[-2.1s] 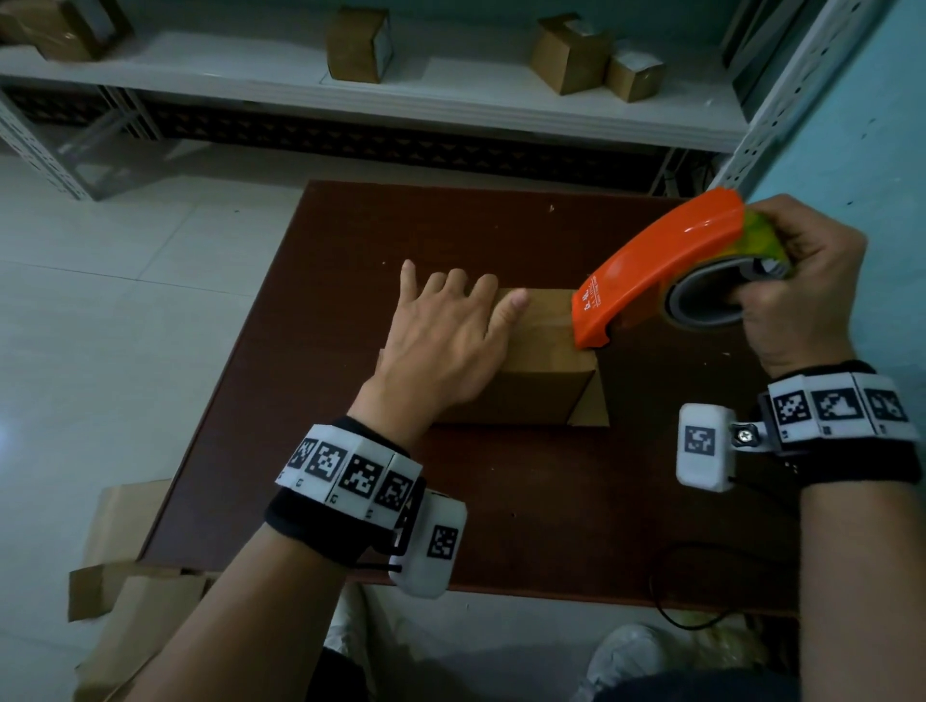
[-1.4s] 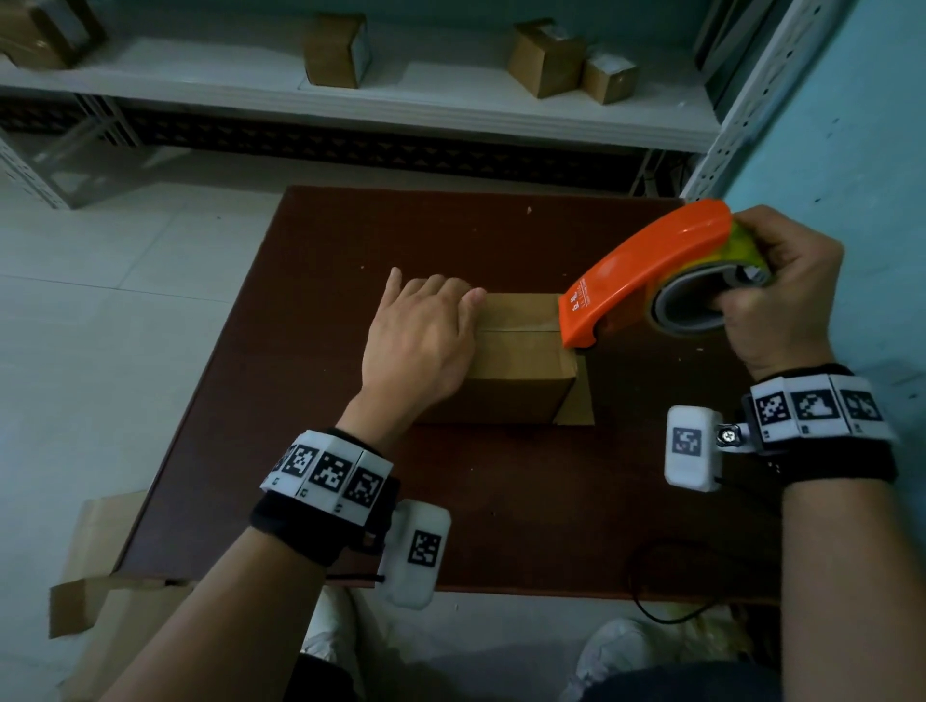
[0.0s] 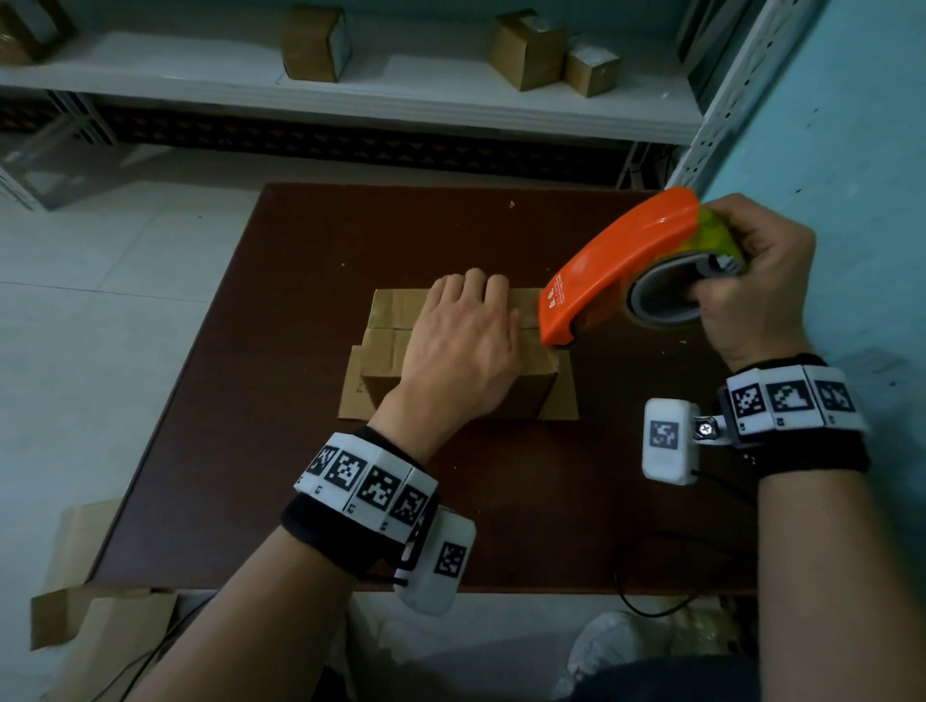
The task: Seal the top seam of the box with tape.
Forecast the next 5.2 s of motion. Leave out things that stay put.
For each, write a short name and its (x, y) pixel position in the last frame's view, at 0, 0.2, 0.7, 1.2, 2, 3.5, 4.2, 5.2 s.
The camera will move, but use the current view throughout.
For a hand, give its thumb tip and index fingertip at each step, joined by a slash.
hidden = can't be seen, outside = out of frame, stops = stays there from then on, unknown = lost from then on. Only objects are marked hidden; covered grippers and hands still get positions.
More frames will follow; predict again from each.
brown cardboard box: (460, 353) (460, 353) (453, 355) (406, 365) stops
orange tape dispenser with tape roll: (642, 265) (644, 265) (637, 262) (579, 267) (557, 251) (653, 251) (609, 280) (576, 279)
left hand: (517, 309)/(499, 301) (520, 315)/(511, 273) (573, 380)/(520, 288) (526, 383)/(475, 306) (523, 379)/(470, 315) (523, 377)/(471, 303) (529, 383)/(470, 300) (534, 387)/(483, 291)
right hand: (684, 267)/(673, 236) (683, 266)/(673, 240) (676, 261)/(665, 233) (613, 261)/(603, 232) (563, 252)/(570, 216) (686, 273)/(702, 229) (649, 292)/(638, 258) (595, 301)/(593, 260)

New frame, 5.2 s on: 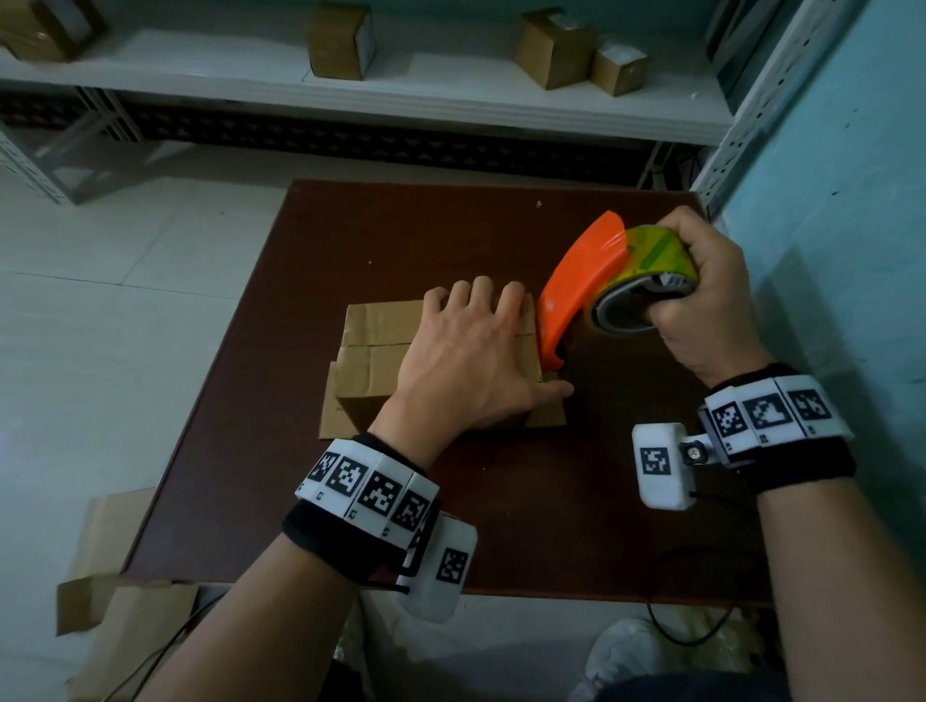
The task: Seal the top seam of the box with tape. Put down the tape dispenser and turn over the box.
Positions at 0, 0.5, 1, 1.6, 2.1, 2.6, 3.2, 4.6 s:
orange tape dispenser with tape roll: (615, 281) (617, 280) (612, 276) (613, 269) (605, 280) (603, 303) (537, 308) (611, 325)
left hand: (570, 390)/(517, 291) (571, 387)/(540, 270) (588, 343)/(551, 270) (577, 345)/(542, 283) (584, 355)/(550, 276) (533, 413)/(482, 281) (534, 407)/(476, 309) (541, 398)/(488, 298)
right hand: (634, 303)/(635, 262) (624, 288)/(634, 248) (623, 285)/(630, 251) (620, 278)/(651, 212) (589, 227)/(611, 260) (600, 237)/(586, 235) (526, 255)/(543, 262) (606, 324)/(644, 281)

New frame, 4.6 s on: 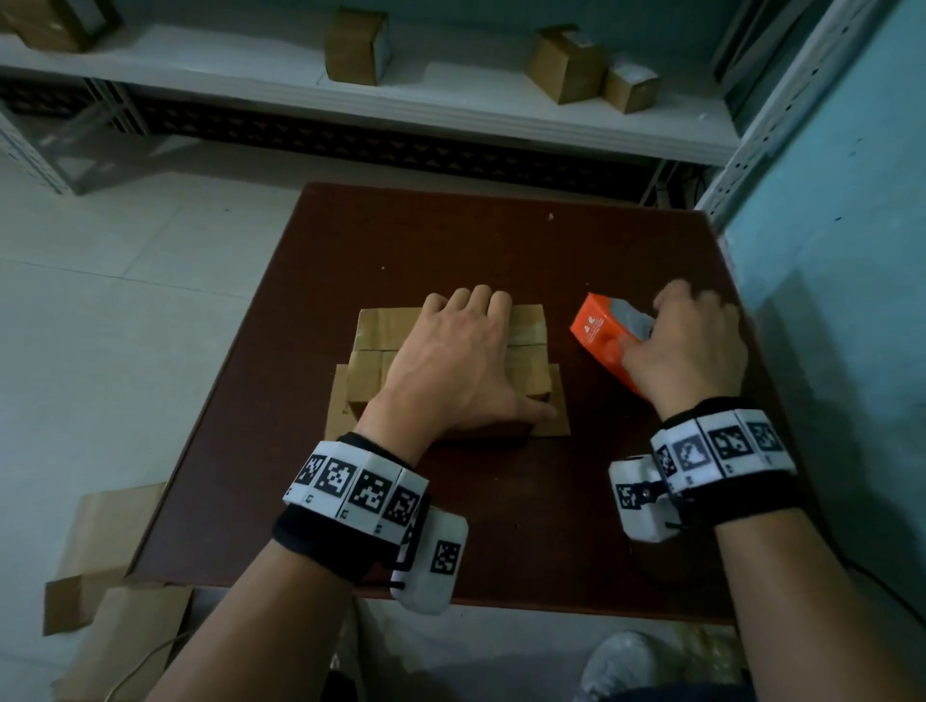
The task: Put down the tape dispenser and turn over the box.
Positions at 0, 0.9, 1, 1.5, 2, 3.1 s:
brown cardboard box: (449, 369) (448, 368) (448, 368) (426, 327) (417, 222) (516, 374)
left hand: (559, 411)/(506, 310) (558, 420)/(504, 312) (557, 415)/(508, 306) (521, 324)/(452, 230) (353, 163)/(362, 167) (397, 224)/(434, 300)
right hand: (622, 340)/(660, 298) (558, 296)/(497, 330) (572, 281)/(505, 311) (666, 249)/(600, 258) (627, 246)/(572, 266) (609, 312)/(608, 278)

